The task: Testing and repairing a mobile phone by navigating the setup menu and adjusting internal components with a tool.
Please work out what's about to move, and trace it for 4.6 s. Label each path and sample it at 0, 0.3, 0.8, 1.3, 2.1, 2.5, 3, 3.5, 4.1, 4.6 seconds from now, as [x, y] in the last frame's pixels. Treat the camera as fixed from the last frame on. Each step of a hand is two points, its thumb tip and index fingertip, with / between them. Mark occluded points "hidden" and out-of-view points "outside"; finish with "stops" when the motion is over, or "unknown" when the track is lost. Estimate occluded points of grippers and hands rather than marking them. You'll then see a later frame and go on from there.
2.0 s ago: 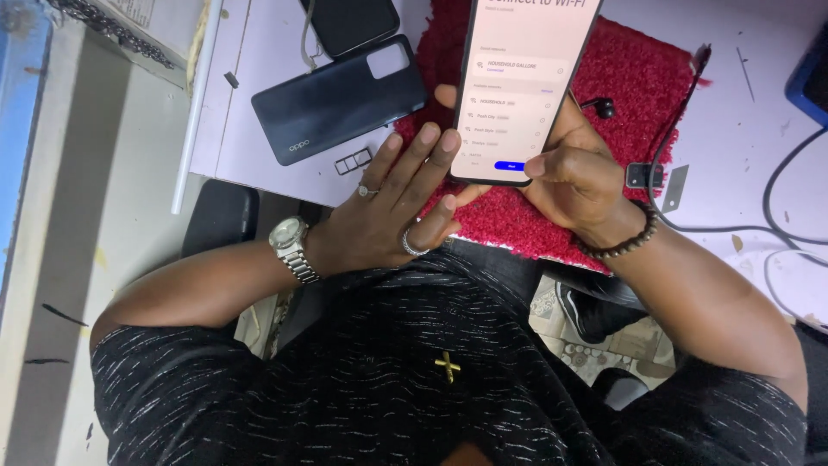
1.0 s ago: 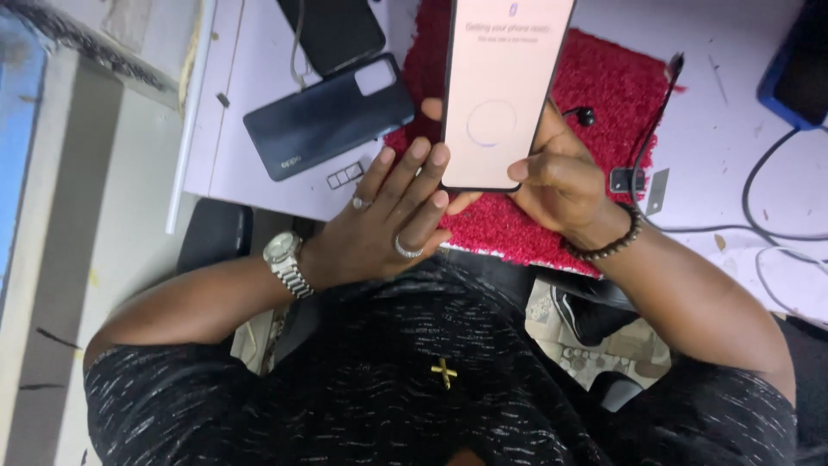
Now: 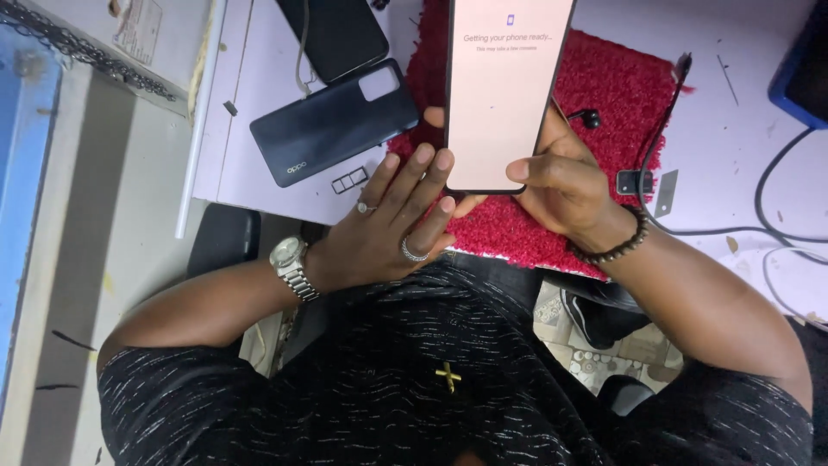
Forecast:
smartphone with back cover removed: [502, 85] [508, 83] [509, 86] [507, 86] [508, 86] [514, 86] stops
right hand: [512, 169]/[475, 78] [511, 169]/[490, 89] [509, 171]/[490, 97] [507, 171]/[484, 94] [505, 169]/[471, 86] [597, 86]/[474, 74] [584, 93]/[494, 73] [588, 92]/[490, 64] [584, 96]/[513, 91] [637, 97]/[464, 97]

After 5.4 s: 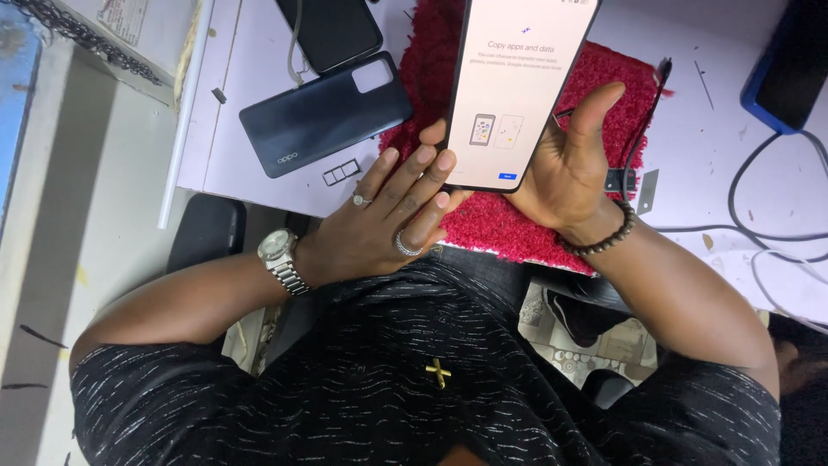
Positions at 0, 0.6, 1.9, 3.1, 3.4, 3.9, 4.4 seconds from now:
left hand: [455, 210]/[448, 196] [443, 218]/[440, 221] [468, 199]/[439, 207] stops
right hand: [622, 98]/[456, 88] [603, 101]/[456, 91] [598, 107]/[452, 93] stops

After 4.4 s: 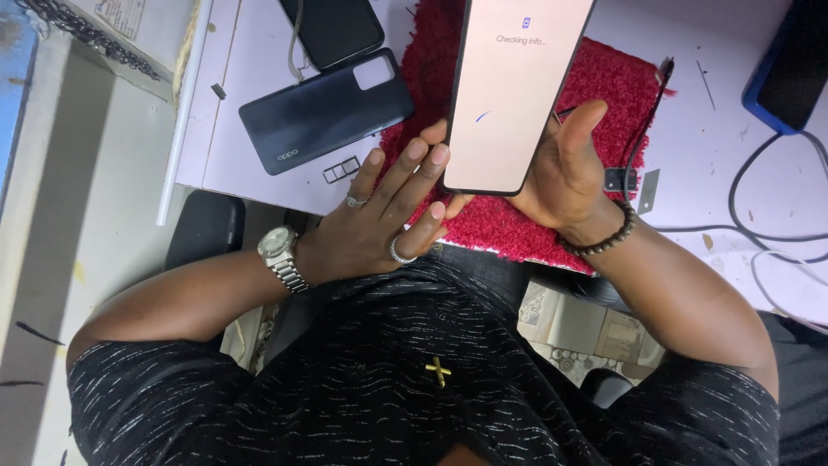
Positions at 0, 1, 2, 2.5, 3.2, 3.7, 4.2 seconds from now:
smartphone with back cover removed: [511, 84] [538, 80] [433, 196] [436, 191] [414, 183] stops
green screwdriver: hidden hidden [521, 76] [528, 82] [583, 84] [573, 77] [566, 78]
left hand: [467, 200]/[442, 202] [443, 246]/[433, 242] [438, 301]/[445, 305] [458, 242]/[456, 232] [464, 258]/[446, 193] stops
right hand: [599, 109]/[456, 93] [606, 92]/[502, 47] [423, 237]/[456, 147] [513, 138]/[531, 70] [604, 40]/[641, 40] [563, 80]/[674, 19] [548, 91]/[660, 29]

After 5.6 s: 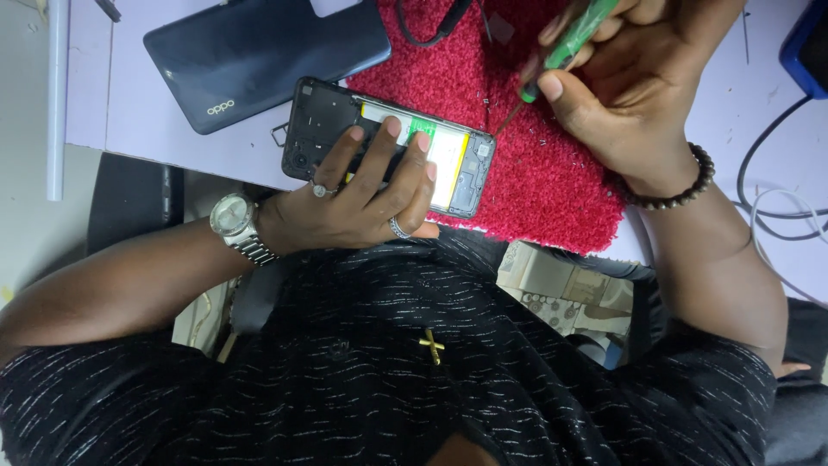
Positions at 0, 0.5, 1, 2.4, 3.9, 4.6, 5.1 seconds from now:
green screwdriver: [569, 45] [572, 46] [585, 108] [574, 131] [581, 100] [610, 36] [605, 37]
left hand: [450, 237]/[427, 170] [450, 236]/[428, 169] [450, 236]/[426, 168] [427, 166]/[426, 169] [426, 168]/[425, 170] [419, 166]/[424, 171] [418, 167]/[424, 169]
right hand: [546, 71]/outside [547, 72]/outside [550, 129]/[595, 78] [554, 165]/[561, 129] [531, 147]/[587, 40] [550, 31]/outside [548, 44]/outside

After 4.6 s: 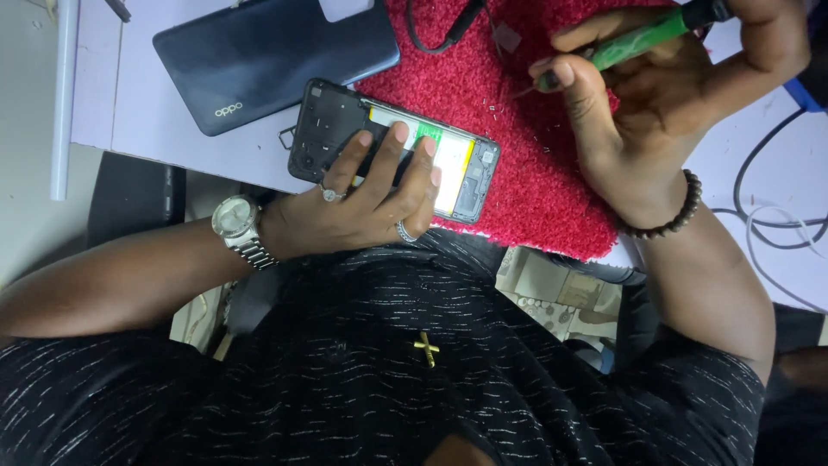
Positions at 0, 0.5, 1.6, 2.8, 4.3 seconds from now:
green screwdriver: [621, 49] [616, 50] [595, 81] [568, 125] [568, 119]
right hand: [560, 41]/[710, 5] [557, 53]/[717, 0] [541, 86]/[686, 25] [531, 141]/[591, 75] [530, 140]/[596, 63]

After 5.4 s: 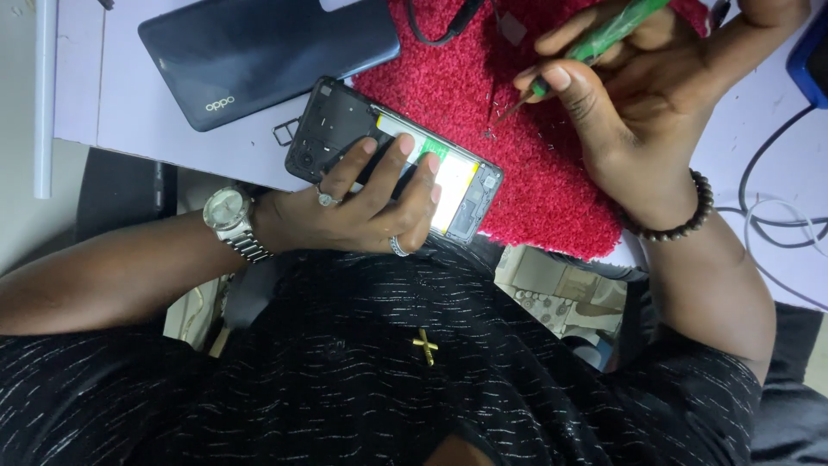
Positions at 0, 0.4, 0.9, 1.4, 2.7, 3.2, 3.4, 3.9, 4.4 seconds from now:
smartphone with back cover removed: [395, 160] [393, 159] [393, 153] [391, 143] [391, 145] [389, 143] stops
green screwdriver: [593, 45] [584, 50] [608, 66] [582, 92] [577, 98] [560, 166] [559, 143] [551, 159] [537, 157]
left hand: [428, 191]/[428, 189] [429, 193]/[429, 187] [427, 176]/[427, 183] [427, 164]/[427, 167] [425, 165]/[427, 171] [421, 163]/[428, 171] [419, 160]/[427, 169] [416, 154]/[428, 167] [424, 163]/[427, 165]
right hand: [562, 63]/outside [548, 65]/outside [568, 78]/[780, 15] [528, 118]/[670, 40] [517, 117]/[663, 41] [514, 173]/[630, 128] [536, 165]/[589, 92] [523, 187]/[571, 106] [511, 174]/[564, 121]

